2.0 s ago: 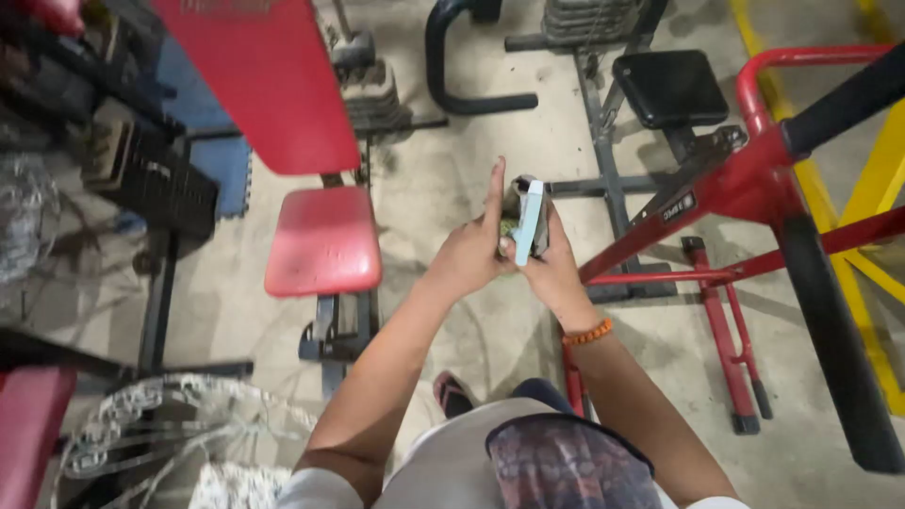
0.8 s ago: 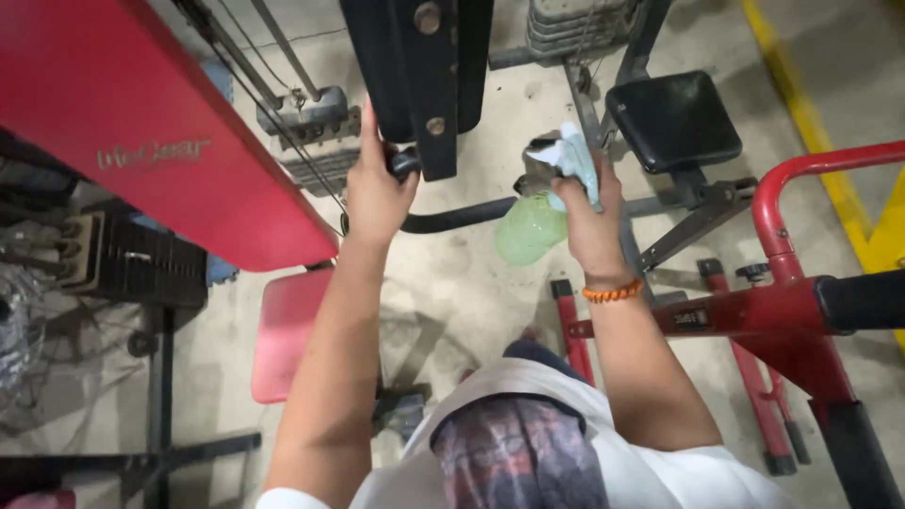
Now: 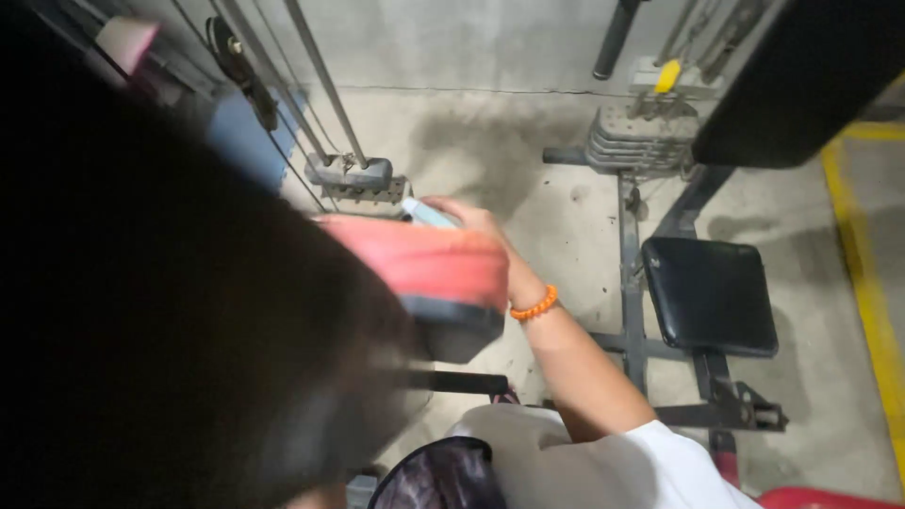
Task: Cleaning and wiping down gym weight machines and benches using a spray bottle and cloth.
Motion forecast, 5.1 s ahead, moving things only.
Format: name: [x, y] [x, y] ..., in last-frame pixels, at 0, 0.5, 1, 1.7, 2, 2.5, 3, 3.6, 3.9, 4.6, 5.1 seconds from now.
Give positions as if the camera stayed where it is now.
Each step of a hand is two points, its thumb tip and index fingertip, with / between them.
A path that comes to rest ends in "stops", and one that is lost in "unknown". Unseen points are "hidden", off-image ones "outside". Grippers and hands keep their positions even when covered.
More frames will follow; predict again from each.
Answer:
green spray bottle with light blue trigger: [428, 215] [414, 206] [388, 234] [406, 209] [395, 206] [382, 184] [382, 158] [385, 91] [398, 49] outside outside
beige cleaning cloth: hidden hidden hidden [392, 196] [378, 199] [372, 195] [366, 171] [370, 114] [375, 66] outside outside
left hand: [393, 370]/[380, 371] [382, 324]/[375, 309] [373, 288]/[356, 257] [397, 243]/[365, 224] [389, 232]/[356, 210] [379, 412]/[347, 416] [476, 302]/[473, 309] [388, 132]/[369, 129] [386, 72]/[373, 61] outside outside
right hand: [419, 243]/[414, 202] [412, 231]/[403, 186] [392, 254]/[366, 218] [406, 220]/[367, 192] [390, 213]/[351, 187] [387, 190]/[343, 182] [377, 165]/[335, 158] [385, 98]/[345, 88] [393, 56]/[360, 39] outside outside

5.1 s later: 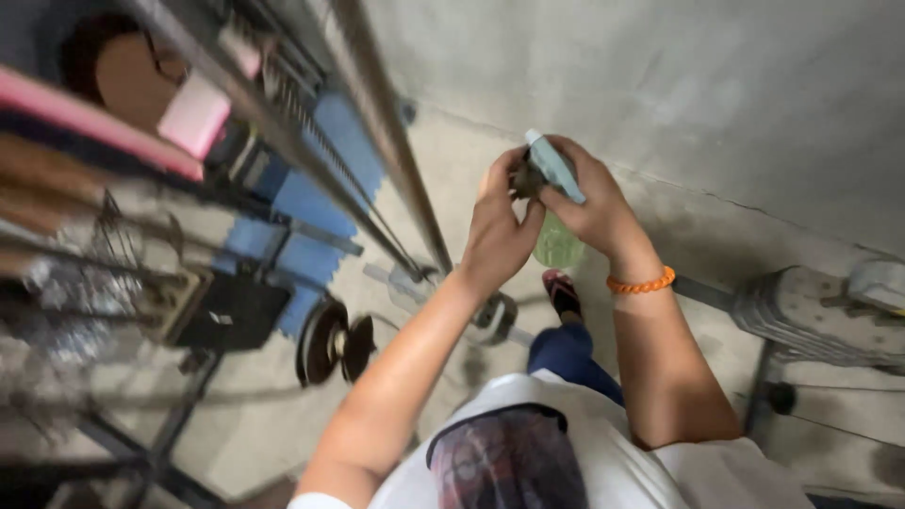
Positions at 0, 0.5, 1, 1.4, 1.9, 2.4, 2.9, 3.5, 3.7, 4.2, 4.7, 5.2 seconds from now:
green spray bottle with light blue trigger: [557, 205] [464, 126] [450, 63] [451, 47] [456, 25] outside outside outside outside outside outside outside
beige cleaning cloth: [526, 180] [433, 115] [427, 70] [426, 44] [430, 25] outside outside outside outside outside outside outside
left hand: [536, 200]/[520, 150] [465, 155]/[412, 105] [461, 85]/[409, 55] [460, 59]/[413, 23] [458, 37]/[414, 4] outside outside outside outside outside outside outside
right hand: [535, 200]/[536, 146] [444, 125]/[413, 86] [443, 77]/[404, 45] [446, 54]/[411, 31] [448, 29]/[415, 3] outside outside outside outside outside outside outside

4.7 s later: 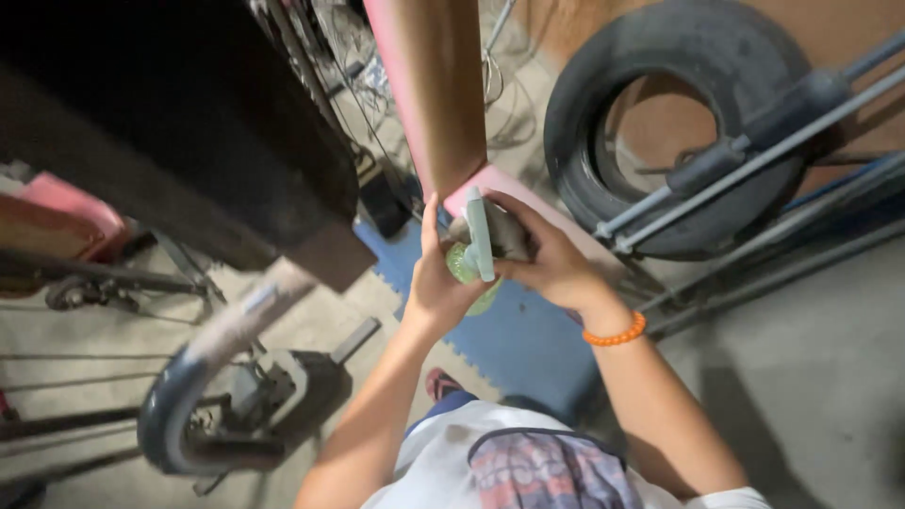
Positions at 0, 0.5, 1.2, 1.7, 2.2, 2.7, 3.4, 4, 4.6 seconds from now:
green spray bottle with light blue trigger: [475, 257] [444, 154] [401, 91] [370, 107] [371, 163] [375, 176] [379, 161] [371, 180] [368, 173]
beige cleaning cloth: [503, 235] [495, 130] outside outside [399, 62] [386, 51] outside [421, 165] outside
left hand: [502, 269]/[432, 187] [466, 160]/[440, 99] [426, 78]/[405, 40] [385, 95]/[372, 65] [385, 155]/[375, 124] [389, 169]/[379, 135] [389, 155]/[377, 114] [386, 171]/[374, 136] [374, 168]/[363, 128]
right hand: [493, 266]/[498, 188] [513, 130]/[504, 117] outside [352, 1]/outside [396, 101]/[370, 83] [390, 68]/[379, 39] outside [407, 180]/[406, 179] outside

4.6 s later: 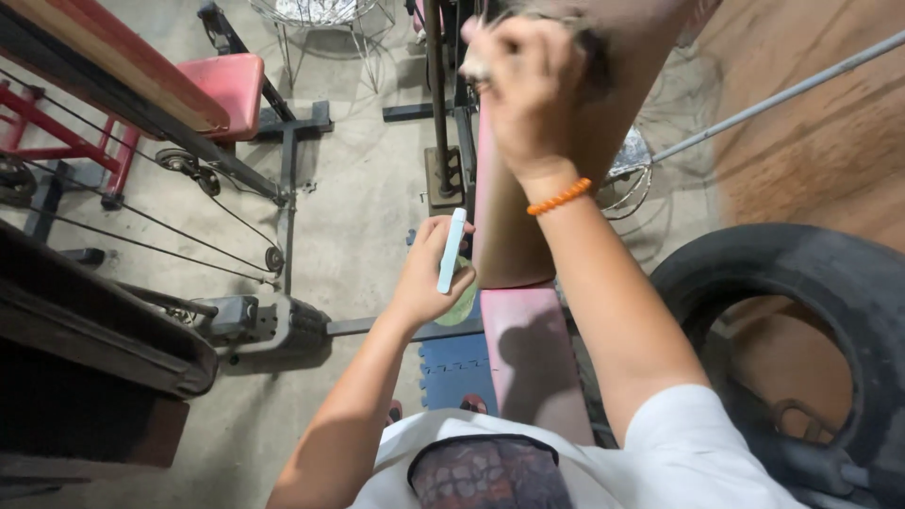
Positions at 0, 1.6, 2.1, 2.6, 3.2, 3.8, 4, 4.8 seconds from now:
green spray bottle with light blue trigger: [454, 279] [490, 216] [490, 198] [491, 199] [493, 211] [497, 214] [499, 214] [500, 230]
beige cleaning cloth: [566, 49] [617, 35] [555, 166] [535, 236] [623, 158] [591, 190] [572, 230] [566, 206]
left hand: [462, 273]/[471, 229] [498, 219]/[509, 173] [497, 211]/[512, 167] [500, 212]/[512, 174] [500, 219]/[511, 181] [506, 227]/[513, 184] [510, 227]/[514, 183] [520, 228]/[529, 190]
right hand: [481, 58]/[465, 21] [673, 13]/[643, 22] [517, 186]/[520, 176] [493, 249]/[496, 251] [665, 149]/[661, 149] [588, 182]/[593, 165] [581, 218]/[570, 216] [615, 162]/[597, 184]

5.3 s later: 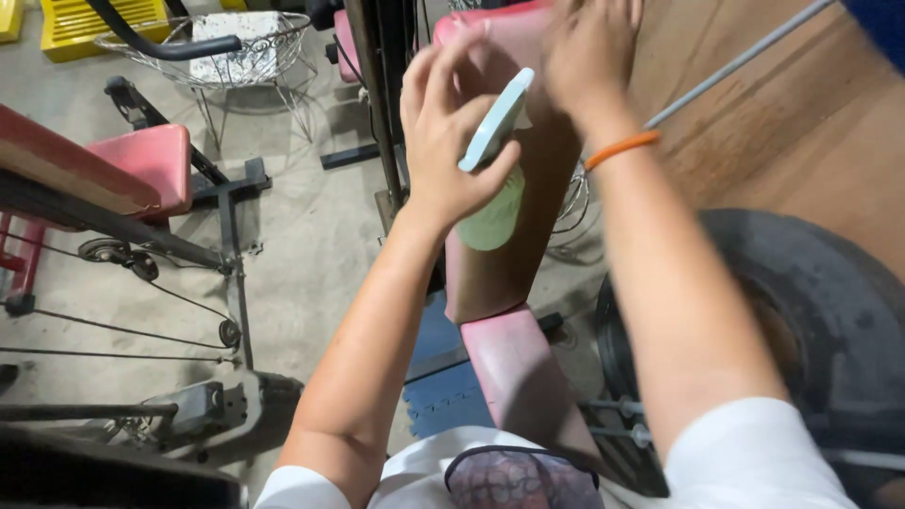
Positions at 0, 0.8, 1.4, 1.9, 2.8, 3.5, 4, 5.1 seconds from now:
green spray bottle with light blue trigger: [492, 177] [483, 161] [474, 166] [482, 160] [483, 172] [486, 144] [480, 146] [476, 152]
beige cleaning cloth: [526, 185] [570, 49] [559, 33] [569, 30] outside outside hidden hidden
left hand: [516, 148]/[515, 112] [510, 110]/[511, 89] [504, 113]/[512, 87] [512, 112]/[520, 75] [513, 121]/[512, 93] [515, 99]/[523, 69] [509, 102]/[509, 75] [498, 106]/[504, 79]
right hand: outside [563, 73]/[568, 23] [544, 37]/outside [550, 38]/outside outside outside outside outside

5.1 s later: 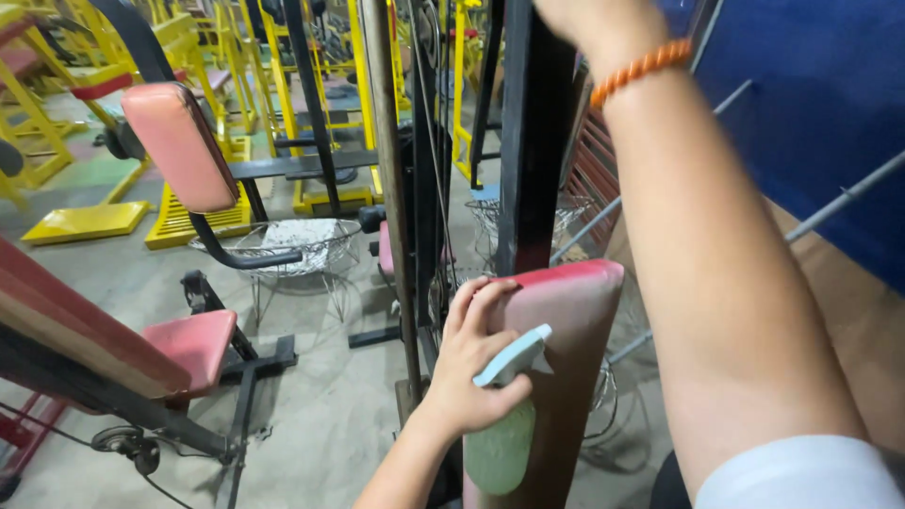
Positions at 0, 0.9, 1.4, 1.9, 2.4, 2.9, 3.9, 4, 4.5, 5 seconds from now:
green spray bottle with light blue trigger: [502, 421] [498, 418] [499, 417] [501, 416] [500, 417] [506, 405] [469, 439] [466, 442] outside outside
beige cleaning cloth: hidden [553, 191] [561, 212] [567, 230] [595, 316] [592, 402] [624, 490] outside outside outside
left hand: [522, 377]/[528, 352] [529, 375]/[529, 346] [531, 374]/[527, 345] [524, 376]/[531, 343] [527, 380]/[533, 346] [529, 370]/[527, 333] unknown
right hand: [519, 3]/[509, 4] [551, 236]/[555, 186] [551, 150]/[549, 140] [562, 242]/[571, 257] [562, 377]/[570, 362] [610, 407]/[596, 420] [650, 478]/[622, 464] [659, 499]/[629, 484] outside outside

